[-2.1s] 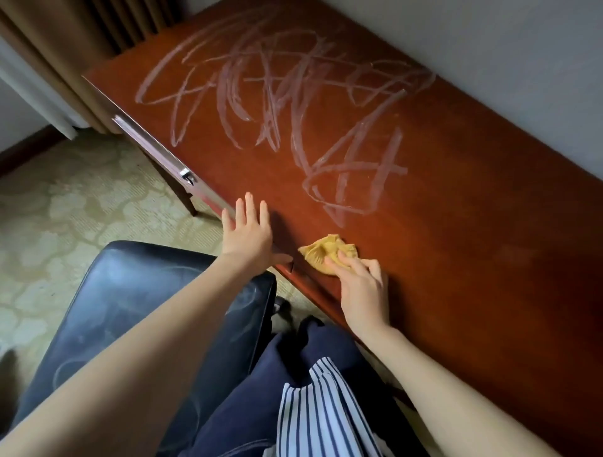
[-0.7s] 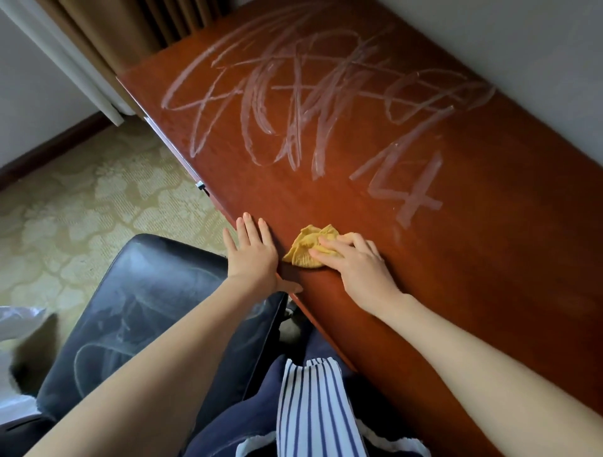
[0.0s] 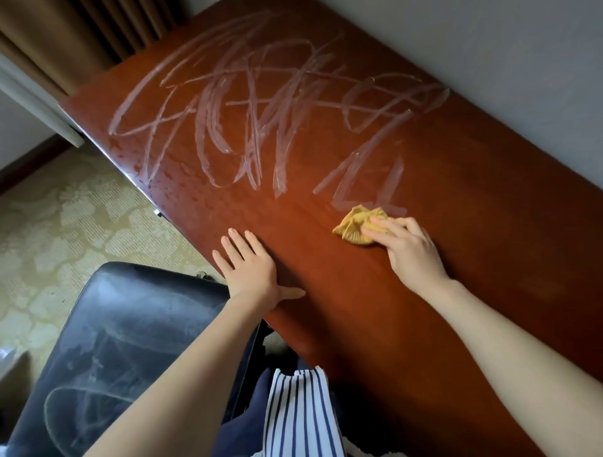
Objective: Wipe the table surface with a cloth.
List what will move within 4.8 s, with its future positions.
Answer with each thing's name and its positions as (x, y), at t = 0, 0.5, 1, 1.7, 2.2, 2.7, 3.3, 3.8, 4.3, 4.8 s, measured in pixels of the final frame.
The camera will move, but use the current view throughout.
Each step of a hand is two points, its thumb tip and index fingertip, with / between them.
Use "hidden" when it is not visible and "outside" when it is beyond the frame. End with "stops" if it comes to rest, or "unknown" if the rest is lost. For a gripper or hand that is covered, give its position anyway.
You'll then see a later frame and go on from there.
yellow cloth: (363, 225) (318, 202) (279, 313) (419, 203) (398, 157) (391, 251) (426, 161) (360, 135) (380, 209) (447, 166)
left hand: (306, 293)/(244, 229) (287, 308)/(246, 229) (271, 275)/(259, 227) (350, 278)/(349, 211) (352, 285)/(348, 214) (354, 281)/(348, 215) (359, 262)/(371, 196) (354, 261)/(368, 197) (368, 224)/(345, 212) (386, 214)/(389, 156)
right hand: (391, 245)/(364, 229) (341, 216)/(315, 196) (298, 330)/(276, 319) (445, 223)/(418, 188) (386, 168)/(391, 157) (377, 278)/(373, 257) (417, 173)/(415, 162) (351, 143)/(348, 135) (368, 226)/(360, 222) (436, 181)/(434, 167)

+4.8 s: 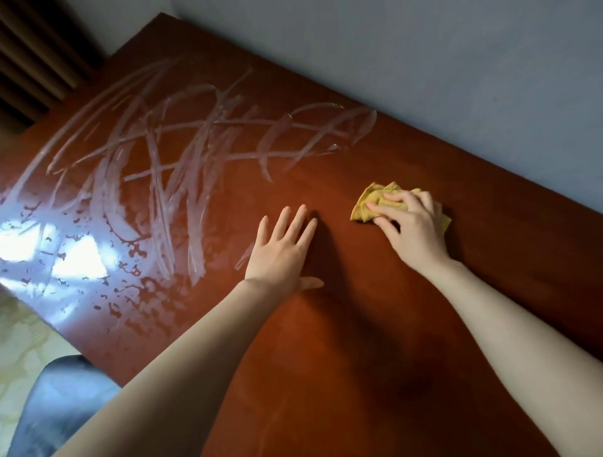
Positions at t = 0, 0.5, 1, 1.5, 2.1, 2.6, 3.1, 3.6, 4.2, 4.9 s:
yellow cloth: (386, 203) (378, 110) (316, 147) (417, 233) (445, 150) (415, 273) (526, 283) (572, 218) (430, 311) (273, 411)
left hand: (324, 276)/(315, 208) (327, 275)/(314, 197) (327, 277)/(315, 199) (328, 278)/(316, 202) (330, 276)/(318, 201) (371, 288)/(370, 215) (401, 329)/(414, 246) (401, 327)/(411, 250) (303, 399)/(294, 310) (192, 444)/(118, 372)
right hand: (377, 220)/(372, 206) (375, 114)/(377, 105) (310, 162)/(304, 150) (404, 246)/(401, 230) (437, 156)/(439, 142) (401, 291)/(389, 275) (516, 301)/(509, 279) (562, 228)/(560, 211) (415, 325)/(414, 298) (263, 436)/(252, 413)

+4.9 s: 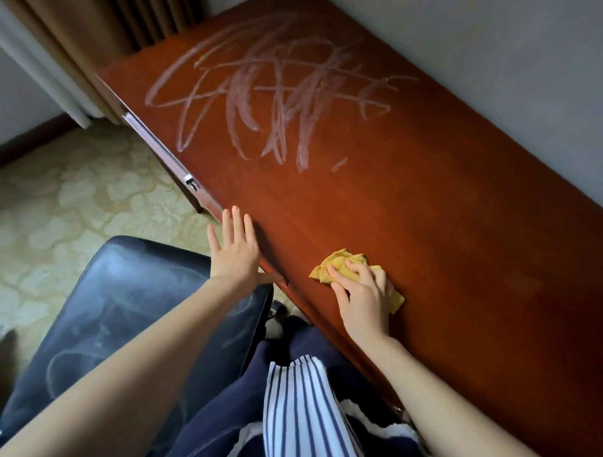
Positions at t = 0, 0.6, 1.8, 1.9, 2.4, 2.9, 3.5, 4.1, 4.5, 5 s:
yellow cloth: (346, 269) (352, 149) (301, 231) (315, 220) (367, 197) (423, 247) (411, 267) (374, 272) (355, 268) (361, 244)
left hand: (285, 275)/(243, 211) (278, 255)/(229, 204) (293, 223)/(307, 227) (305, 215)/(319, 217) (327, 179)/(358, 191) (388, 222)/(370, 169) (418, 241)/(407, 230) (355, 251)/(347, 252) (354, 221)/(354, 224) (356, 223)/(358, 221)
right hand: (333, 287)/(329, 268) (352, 155)/(349, 146) (308, 237)/(306, 211) (317, 234)/(319, 198) (394, 225)/(390, 208) (417, 221)/(411, 214) (442, 259)/(437, 251) (401, 267)/(394, 257) (356, 291)/(346, 272) (360, 256)/(357, 242)

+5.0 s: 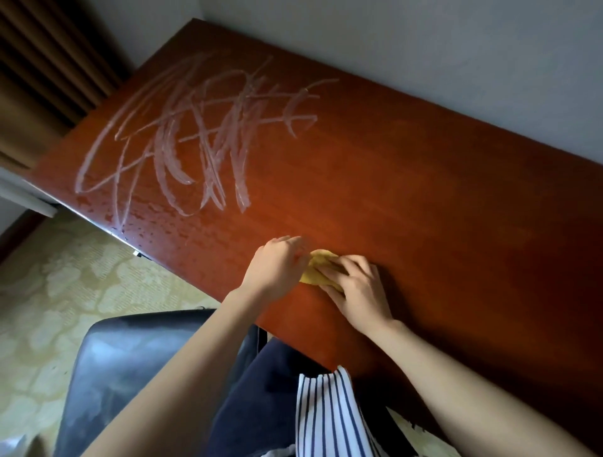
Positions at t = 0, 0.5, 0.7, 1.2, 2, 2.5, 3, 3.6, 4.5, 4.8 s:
yellow cloth: (319, 268) (367, 222) (377, 207) (328, 165) (281, 190) (351, 144) (271, 170) (200, 235) (282, 191) (206, 172)
left hand: (305, 251)/(308, 247) (316, 204)/(320, 186) (321, 191)/(329, 179) (258, 166)/(279, 152) (249, 166)/(282, 151) (248, 165)/(282, 152) (212, 157)/(247, 149) (199, 204)/(234, 194) (173, 199)/(207, 182) (149, 191)/(182, 155)
right hand: (320, 282)/(316, 267) (375, 205)/(367, 216) (389, 192)/(379, 201) (323, 163)/(338, 163) (281, 204)/(280, 192) (348, 156)/(353, 143) (263, 186)/(268, 173) (186, 252)/(195, 237) (270, 201)/(283, 185) (195, 193)/(196, 177)

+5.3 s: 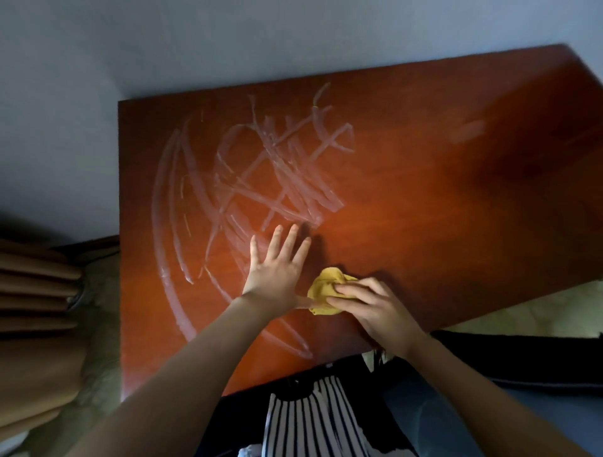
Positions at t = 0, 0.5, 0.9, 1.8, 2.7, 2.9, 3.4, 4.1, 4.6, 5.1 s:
yellow cloth: (331, 290) (357, 174) (347, 121) (342, 198) (287, 202) (324, 231) (356, 152) (304, 79) (335, 143) (288, 83)
left hand: (320, 299)/(307, 228) (344, 260)/(311, 196) (342, 256)/(294, 203) (343, 259)/(286, 209) (296, 241)/(258, 207) (294, 207)/(267, 179) (327, 156)/(304, 144) (323, 156)/(298, 141) stops
right hand: (350, 305)/(329, 297) (376, 187)/(361, 175) (353, 132)/(340, 119) (363, 208)/(342, 203) (315, 211)/(287, 213) (349, 233)/(326, 245) (383, 164)/(357, 153) (316, 94)/(299, 84) (319, 164)/(300, 160) (305, 88)/(286, 81)

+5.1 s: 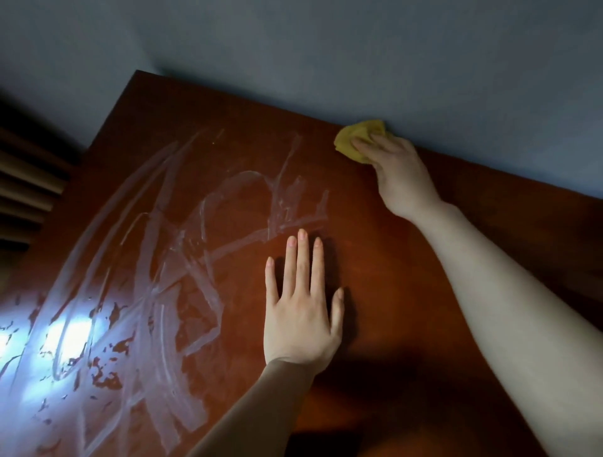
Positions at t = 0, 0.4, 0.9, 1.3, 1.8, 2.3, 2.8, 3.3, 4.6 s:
yellow cloth: (360, 140) (274, 153) (358, 206) (379, 142) (282, 142) (298, 235) (421, 213) (395, 148) (280, 361)
left hand: (338, 284)/(313, 240) (335, 284)/(314, 242) (333, 288)/(317, 258) (335, 287)/(320, 251) (329, 282)/(316, 261) (323, 312)/(324, 300) (299, 306)/(298, 262) (287, 295)/(296, 259) (247, 429)/(259, 352)
right hand: (381, 159)/(360, 135) (305, 166)/(269, 158) (386, 225)/(354, 211) (402, 162)/(379, 142) (293, 164)/(273, 146) (328, 249)/(295, 242) (438, 247)/(419, 212) (383, 166)/(390, 139) (292, 398)/(260, 367)

